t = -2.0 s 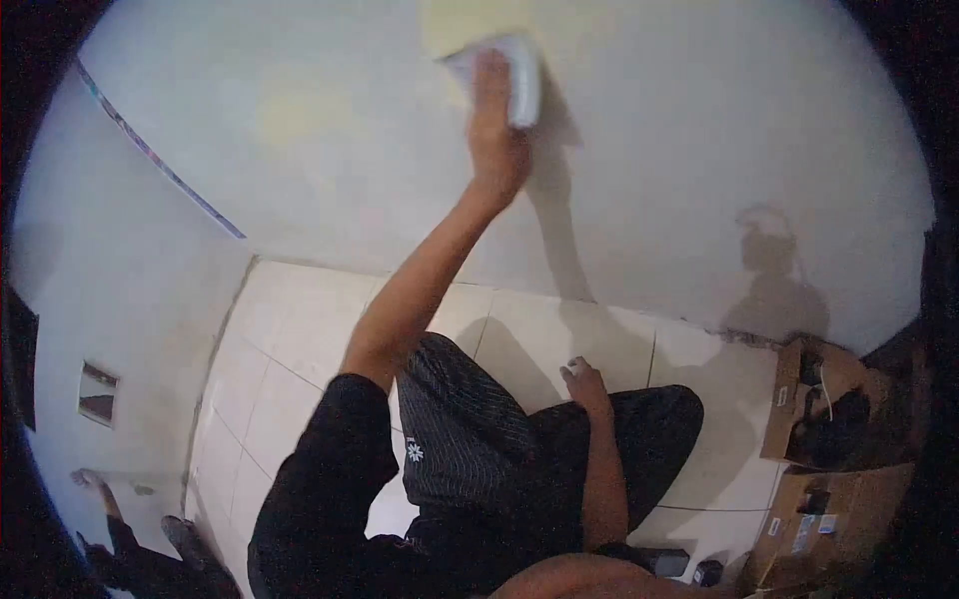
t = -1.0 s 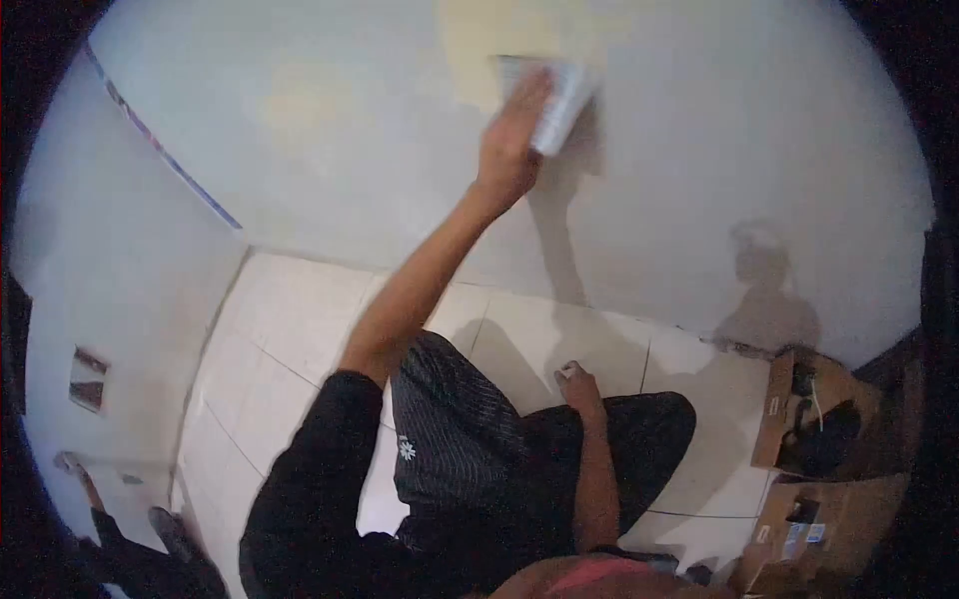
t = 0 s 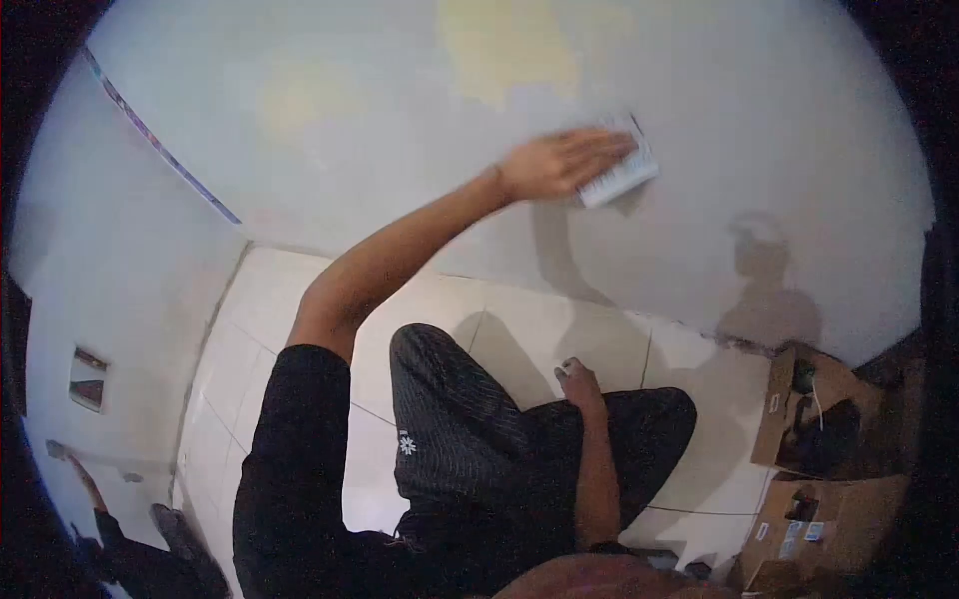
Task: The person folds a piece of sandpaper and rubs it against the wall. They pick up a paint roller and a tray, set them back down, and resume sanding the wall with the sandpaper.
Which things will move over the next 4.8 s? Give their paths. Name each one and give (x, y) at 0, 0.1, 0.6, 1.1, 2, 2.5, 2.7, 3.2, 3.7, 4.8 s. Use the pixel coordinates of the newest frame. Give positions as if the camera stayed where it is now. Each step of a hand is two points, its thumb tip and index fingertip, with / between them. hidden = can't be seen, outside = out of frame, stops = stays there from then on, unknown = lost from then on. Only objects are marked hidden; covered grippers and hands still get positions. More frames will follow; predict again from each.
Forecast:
folded sandpaper, maroon with white back: (611, 160) (548, 55) (585, 81) (618, 134) (609, 80) (633, 125) (638, 132) (617, 57) outside (587, 35)
left hand: (590, 154)/(618, 129) (571, 104)/(586, 66) (557, 82)/(579, 45) (591, 116)/(630, 90) (592, 108)/(624, 80) (604, 104)/(637, 74) (602, 103)/(639, 76) (600, 85)/(632, 55) (593, 61)/(620, 29) (581, 81)/(599, 42)

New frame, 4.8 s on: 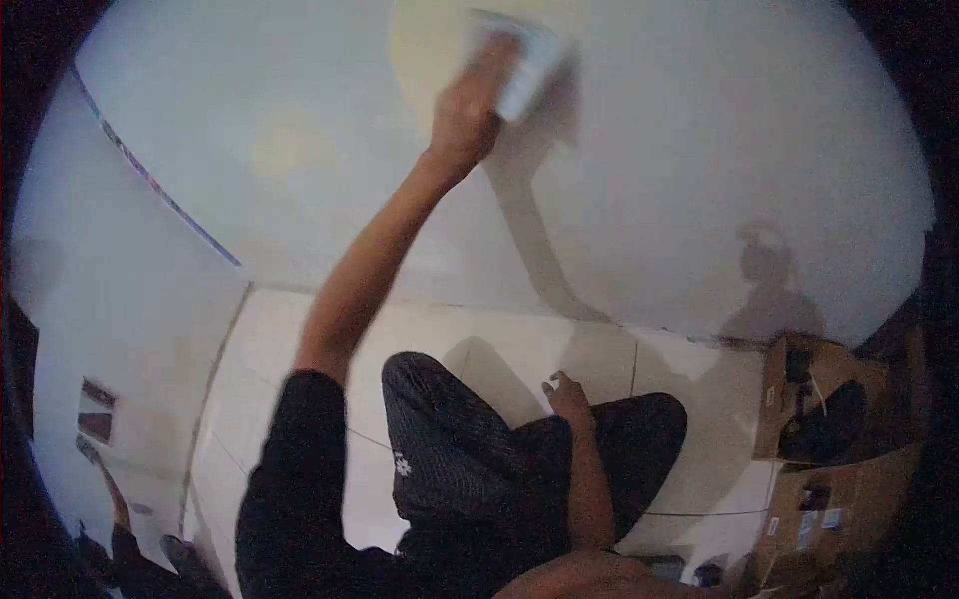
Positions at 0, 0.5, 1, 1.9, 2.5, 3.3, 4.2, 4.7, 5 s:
folded sandpaper, maroon with white back: (520, 63) (578, 130) (581, 163) (581, 184) (547, 360) (556, 363) (544, 357) (551, 360) (541, 348)
left hand: (521, 107)/(531, 68) (546, 113)/(575, 85) (551, 167)/(587, 155) (557, 190)/(581, 168) (532, 353)/(538, 354) (537, 360)/(537, 361) (533, 364)/(528, 344) (543, 372)/(539, 338) (540, 368)/(541, 342)
right hand: (543, 383)/(556, 376) (542, 384)/(556, 376) (542, 384)/(554, 375) (546, 381)/(555, 372) (570, 351)/(569, 352) (562, 357)/(571, 360) (561, 356)/(574, 358) (564, 360)/(579, 361) (554, 357)/(550, 354)

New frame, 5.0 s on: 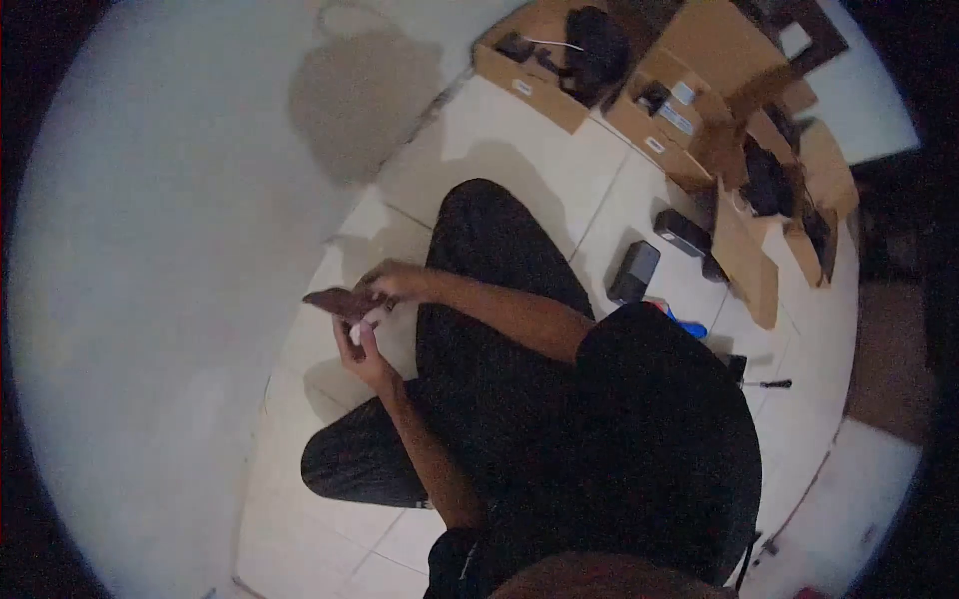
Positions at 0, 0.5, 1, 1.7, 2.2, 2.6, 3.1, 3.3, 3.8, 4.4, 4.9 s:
folded sandpaper, maroon with white back: (345, 304) (349, 332) (358, 339) (366, 338) (366, 335) (370, 333) (374, 336) (371, 336) (371, 338) (359, 361) (358, 348)
green and yellow paint roller with long metal handle: (754, 385) (754, 385) (754, 385) (754, 385) (754, 385) (754, 385) (754, 385) (731, 369) (759, 387) (613, 229) (246, 106)
long black box with white label: (683, 234) (683, 234) (683, 234) (674, 230) (671, 191) (675, 205) stops
left hand: (366, 316)/(337, 302) (378, 309)/(344, 306) (374, 314)/(348, 315) (386, 316)/(365, 317) (384, 315)/(369, 317) (396, 312)/(370, 312) (394, 315)/(377, 315) (393, 317)/(376, 319) (392, 317)/(374, 317) (378, 342)/(357, 340) (372, 341)/(351, 344)
right hand: (361, 291)/(356, 294) (379, 326)/(376, 328) (399, 287)/(395, 273) (680, 234)/(682, 210) (669, 198)/(676, 169) (697, 312)/(695, 301) (740, 389)/(745, 368) (741, 392)/(739, 370) (795, 407)/(790, 388) (686, 290)/(683, 275) (342, 270)/(336, 243)

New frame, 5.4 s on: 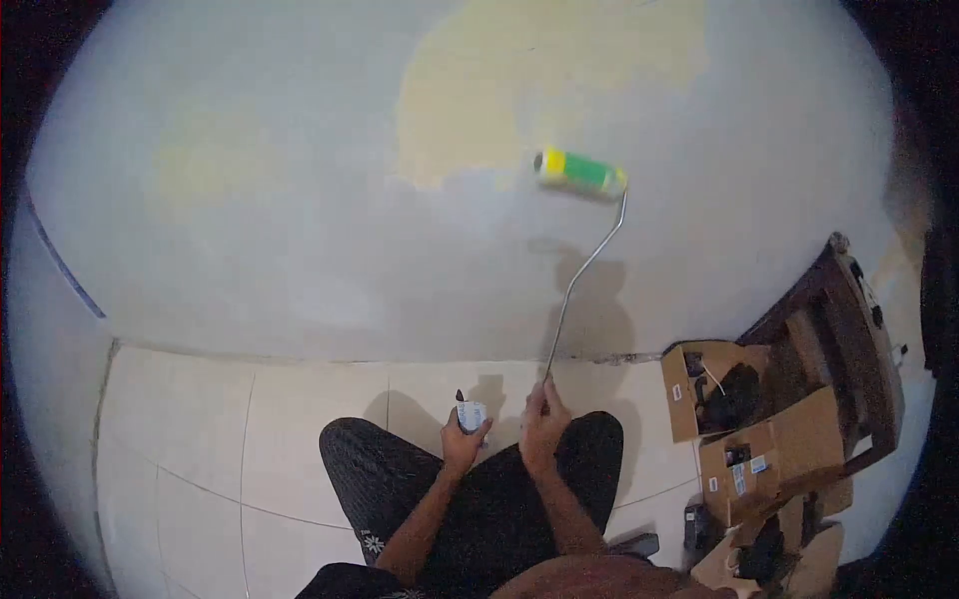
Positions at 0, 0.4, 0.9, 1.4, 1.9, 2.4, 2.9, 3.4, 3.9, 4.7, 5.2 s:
folded sandpaper, maroon with white back: (470, 413) (469, 413) (469, 415) (473, 415) (474, 417) (475, 415) (475, 415) (473, 415) (541, 428) (711, 28) outside
green and yellow paint roller with long metal handle: (577, 276) (602, 229) (643, 125) (674, 299) (699, 306) (673, 572) outside outside (660, 567) stops
left hand: (492, 417)/(472, 406) (489, 415)/(471, 406) (490, 421)/(470, 412) (497, 421)/(479, 410) (498, 419)/(478, 405) (500, 416)/(486, 410) (502, 418)/(481, 403) (499, 418)/(482, 404) (531, 445)/(533, 416) (500, 387)/(504, 381) (495, 389)/(497, 382)
right hand: (542, 378)/(538, 380) (561, 335)/(567, 323) (623, 221)/(619, 238) (621, 422)/(604, 412) (682, 462)/(670, 460) outside outside outside (565, 425)/(559, 415) (682, 39)/(693, 15) (572, 17)/outside

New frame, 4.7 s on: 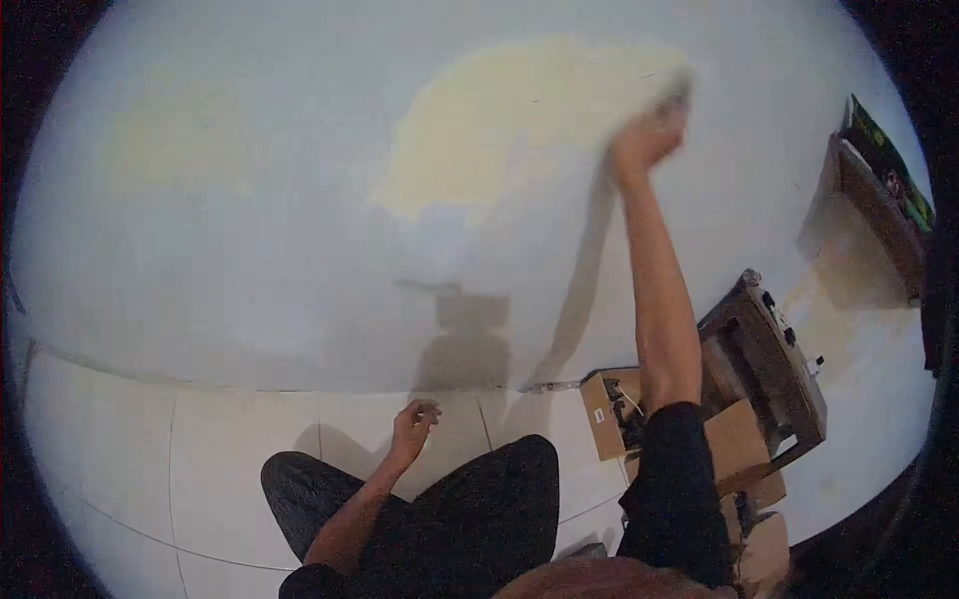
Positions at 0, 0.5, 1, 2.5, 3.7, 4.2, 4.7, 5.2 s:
folded sandpaper, maroon with white back: (674, 96) (627, 55) (633, 53) (619, 144) (628, 151) (629, 158) (527, 168) (506, 186)
left hand: (434, 408)/(435, 403) (427, 410)/(428, 404) (426, 411)/(425, 405) (427, 419)/(426, 411) stops
right hand: (647, 102)/(662, 83) (566, 70)/(566, 30) (576, 72)/(583, 36) (623, 165)/(619, 136) (584, 176)/(579, 154) (572, 191)/(575, 166) (535, 193)/(531, 161) (546, 172)/(541, 146)

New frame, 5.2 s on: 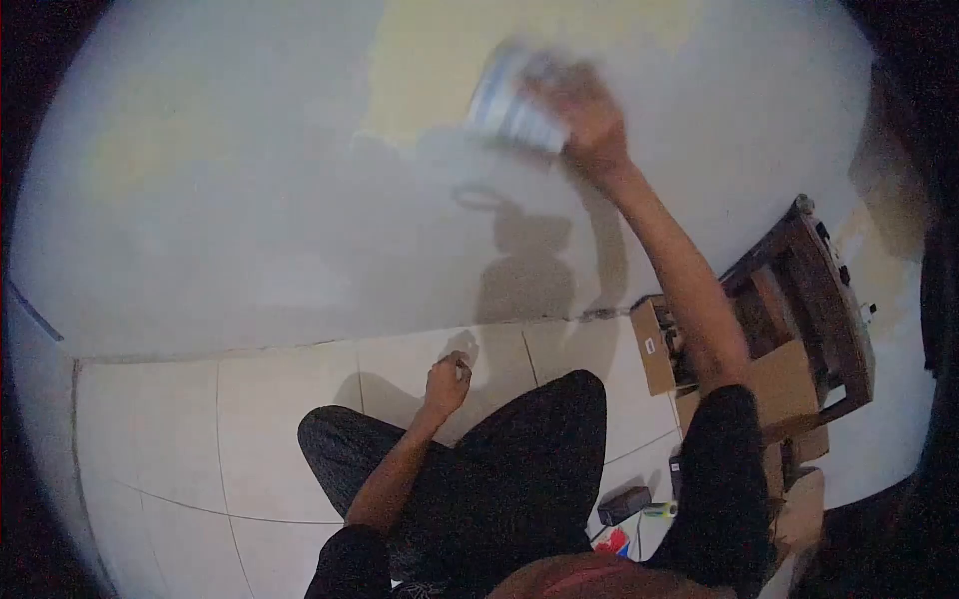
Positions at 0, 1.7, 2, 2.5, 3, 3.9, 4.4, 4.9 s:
folded sandpaper, maroon with white back: (520, 102) (625, 52) (594, 56) (616, 46) (576, 80) (727, 50) (747, 42) (731, 34)
right hand: (564, 83)/(553, 55) (569, 102)/(560, 64) (543, 105)/(538, 69) (559, 87)/(554, 51) (577, 109)/(561, 83) (647, 73)/(634, 51) (708, 59)/(710, 24) (708, 56)/(715, 27)

